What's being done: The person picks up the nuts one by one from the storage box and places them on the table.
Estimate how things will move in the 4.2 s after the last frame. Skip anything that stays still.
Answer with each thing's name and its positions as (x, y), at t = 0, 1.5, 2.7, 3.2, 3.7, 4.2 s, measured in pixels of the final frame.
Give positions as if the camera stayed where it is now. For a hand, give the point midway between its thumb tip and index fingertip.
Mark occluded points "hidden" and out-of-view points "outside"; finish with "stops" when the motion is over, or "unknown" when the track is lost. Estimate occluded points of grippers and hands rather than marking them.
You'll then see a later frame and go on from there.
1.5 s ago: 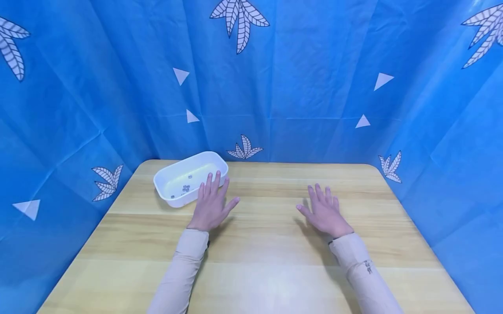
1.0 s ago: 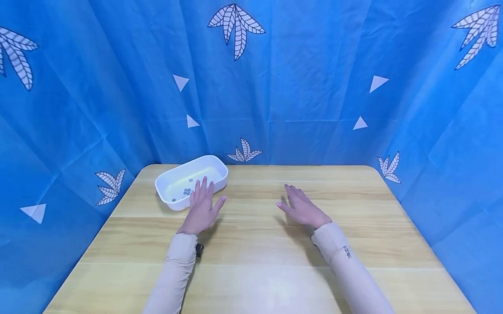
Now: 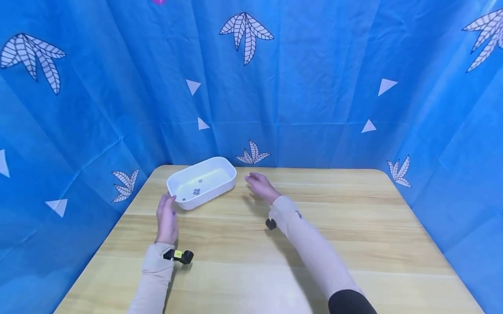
white plastic storage box: (202, 182) (212, 186) (233, 199) (240, 202) (245, 203) (250, 202)
small metal nut: (184, 200) (192, 201) (210, 208) (215, 212) (221, 212) (225, 211)
small metal nut: hidden hidden (230, 210) (235, 214) (240, 215) (245, 215)
left hand: (164, 195) (180, 198) (195, 206) (201, 209) (207, 209) (212, 208)
right hand: (245, 175) (244, 179) (267, 200) (274, 204) (281, 208) (285, 208)

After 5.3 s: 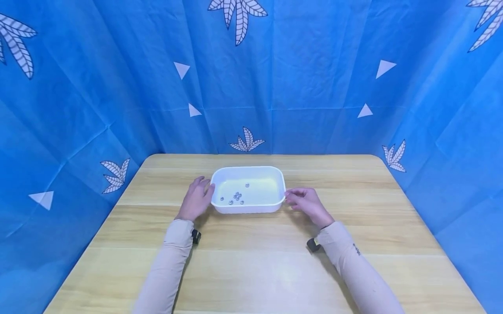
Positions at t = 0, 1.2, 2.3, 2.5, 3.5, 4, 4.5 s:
right hand: (282, 195) (283, 194) (281, 174) (276, 173) (241, 172) (226, 189) (220, 198)

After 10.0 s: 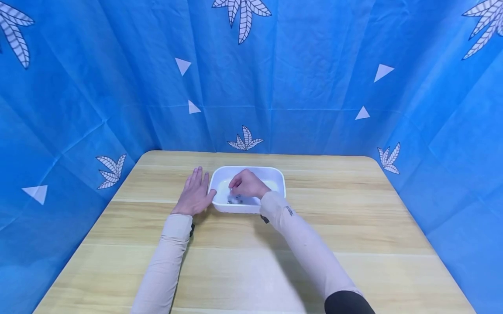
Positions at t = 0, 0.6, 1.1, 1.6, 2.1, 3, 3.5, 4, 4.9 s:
small metal nut: (231, 189) (234, 185) (243, 181) (258, 177) (276, 176) (294, 188) (294, 194) stops
right hand: (226, 192) (229, 188) (238, 183) (254, 180) (272, 177) (292, 188) (291, 194) stops

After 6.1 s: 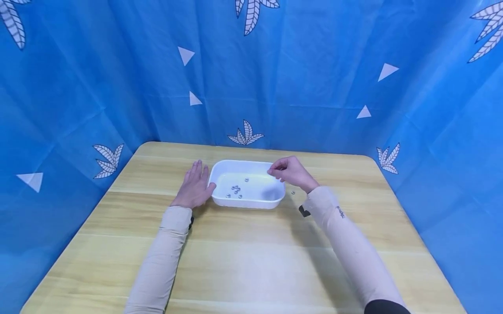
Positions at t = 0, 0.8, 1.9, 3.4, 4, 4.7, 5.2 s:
right hand: (265, 173) (237, 190) stops

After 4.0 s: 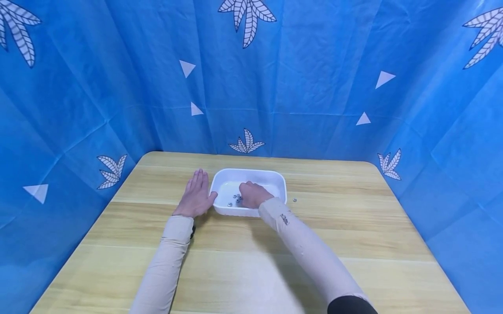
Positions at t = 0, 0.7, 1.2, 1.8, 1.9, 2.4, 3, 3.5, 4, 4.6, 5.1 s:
small metal nut: hidden hidden (241, 202) (240, 200) (240, 200) (240, 197) (251, 192) (264, 190) (271, 185) (288, 184) (303, 185)
right hand: (238, 200) (240, 201) (239, 202) (237, 201) (236, 202) (236, 200) (246, 195) (259, 192) (267, 187) (285, 184) (300, 186)

